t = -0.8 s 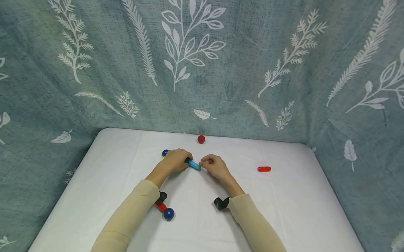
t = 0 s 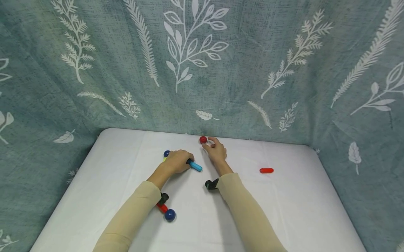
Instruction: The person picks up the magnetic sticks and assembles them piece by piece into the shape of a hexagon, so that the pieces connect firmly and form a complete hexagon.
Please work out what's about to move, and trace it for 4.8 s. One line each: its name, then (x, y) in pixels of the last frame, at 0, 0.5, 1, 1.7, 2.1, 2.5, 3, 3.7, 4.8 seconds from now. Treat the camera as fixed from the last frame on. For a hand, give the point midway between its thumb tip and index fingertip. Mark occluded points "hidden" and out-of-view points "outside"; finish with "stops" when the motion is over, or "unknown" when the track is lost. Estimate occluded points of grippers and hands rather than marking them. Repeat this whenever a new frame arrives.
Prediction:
red magnetic ball: (203, 140) (203, 140) (203, 140) (206, 148) (209, 162) (207, 170) stops
right hand: (211, 140) (209, 139) (209, 139) (211, 148) (213, 161) (212, 169) (211, 169) (235, 170) (271, 166)

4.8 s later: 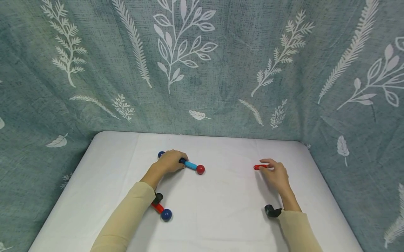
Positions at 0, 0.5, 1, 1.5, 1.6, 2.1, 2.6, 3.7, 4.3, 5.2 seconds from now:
red magnetic stick: (260, 167) (260, 167) (260, 167) (254, 167) (252, 168) (239, 173) (227, 176) (209, 179) (206, 176) (206, 176)
right hand: (263, 162) (264, 164) (264, 166) (258, 167) (256, 167) (243, 173) (232, 176) (215, 178) (212, 176) (212, 176)

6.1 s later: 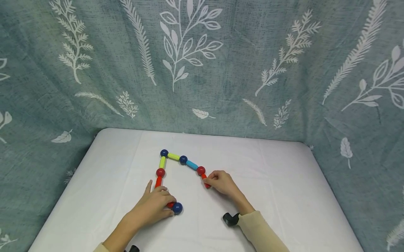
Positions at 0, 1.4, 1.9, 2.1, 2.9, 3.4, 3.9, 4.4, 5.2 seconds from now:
magnetic stick and ball assembly: (175, 178) (181, 179) (187, 182) (188, 181) (195, 177) (202, 173) stops
light blue magnetic stick: (192, 165) (190, 168) (195, 170) (196, 170) (205, 167) (212, 165) (217, 166) stops
red magnetic ball: (201, 171) (196, 176) (203, 178) (203, 178) (211, 176) (218, 173) (225, 173) stops
red magnetic stick: (206, 181) (197, 188) (203, 189) (203, 190) (212, 187) (218, 184) (222, 182) (221, 180) (218, 183)
left hand: (180, 205) (198, 198) (184, 179) (178, 173) (190, 173) (195, 169) (191, 167) stops
right hand: (210, 179) (203, 187) (210, 186) (210, 180) (214, 174) (222, 171) (229, 171) (230, 171) (227, 173)

